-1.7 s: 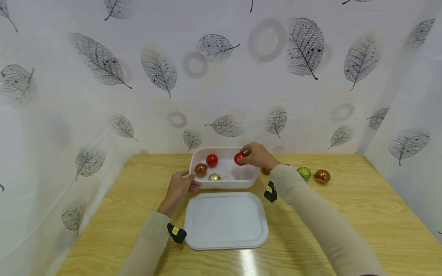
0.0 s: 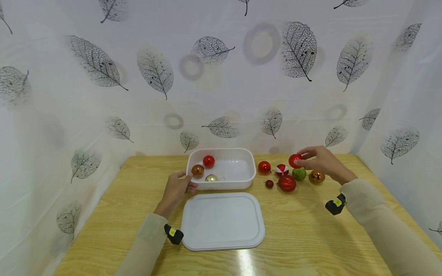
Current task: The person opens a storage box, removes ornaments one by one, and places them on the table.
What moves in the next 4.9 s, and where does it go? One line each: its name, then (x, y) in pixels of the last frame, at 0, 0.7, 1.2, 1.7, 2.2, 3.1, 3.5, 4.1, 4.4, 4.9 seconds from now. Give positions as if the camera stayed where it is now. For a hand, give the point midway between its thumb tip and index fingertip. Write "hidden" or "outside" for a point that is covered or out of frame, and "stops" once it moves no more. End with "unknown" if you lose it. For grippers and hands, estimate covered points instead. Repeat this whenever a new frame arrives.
shiny red ball ornament: (296, 161) (302, 178) (303, 185) stops
right hand: (295, 159) (302, 176) (303, 182) (304, 183) (305, 181) (284, 160) (263, 161) (236, 166) (228, 169) (217, 175)

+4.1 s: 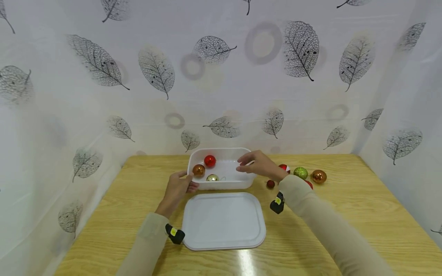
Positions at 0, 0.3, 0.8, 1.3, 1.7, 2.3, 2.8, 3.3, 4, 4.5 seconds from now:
shiny gold ball ornament: (213, 179) (213, 179) (213, 179) (213, 179) (212, 178) (213, 177) (220, 170) (234, 162) (258, 158) (282, 159)
right hand: (237, 166) (229, 169) (218, 174) (212, 178) (209, 178) (211, 176) (218, 167) (232, 159) (258, 154) (283, 154)

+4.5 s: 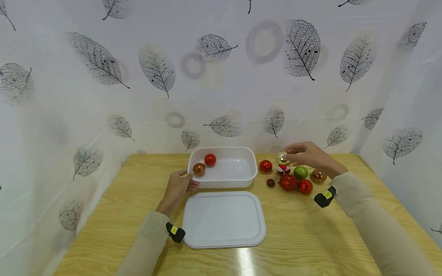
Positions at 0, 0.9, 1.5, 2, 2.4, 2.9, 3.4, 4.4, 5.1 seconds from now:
shiny gold ball ornament: (282, 159) (316, 175) (321, 184) (322, 190) stops
right hand: (283, 154) (316, 169) (323, 180) (323, 185) (325, 184) (324, 174) (300, 157) (229, 166) (208, 171)

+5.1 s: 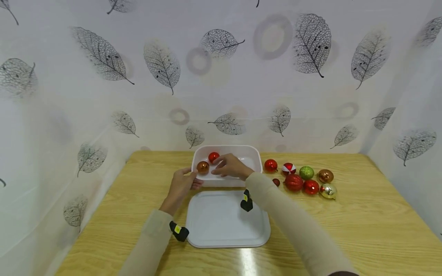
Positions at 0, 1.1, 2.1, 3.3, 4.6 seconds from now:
shiny copper ball ornament: (203, 167) (202, 168) (208, 167) (235, 159) (277, 176)
right hand: (212, 169) (201, 171) (207, 168) (235, 160) (277, 176)

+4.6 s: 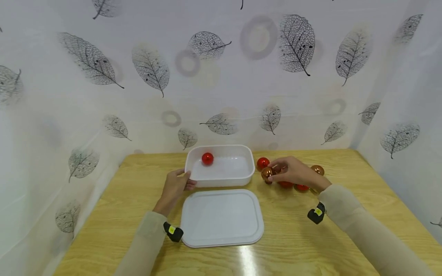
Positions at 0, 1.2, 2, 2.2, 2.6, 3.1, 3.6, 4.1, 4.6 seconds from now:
shiny copper ball ornament: (267, 174) (274, 196) stops
right hand: (268, 174) (274, 197) (278, 186) (273, 178) (255, 165) (231, 164) (218, 163) (214, 160) (210, 159)

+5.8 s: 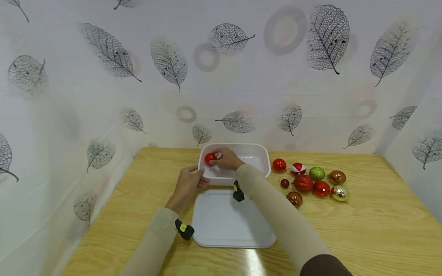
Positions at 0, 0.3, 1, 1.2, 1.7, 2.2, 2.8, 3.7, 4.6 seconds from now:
shiny red ball ornament: (211, 159) (209, 161) (209, 164) (211, 165) (209, 165) (212, 166) (225, 160) (260, 155) (303, 176)
right hand: (210, 160) (209, 160) (207, 165) (209, 165) (207, 166) (210, 166) (223, 160) (259, 155) (303, 175)

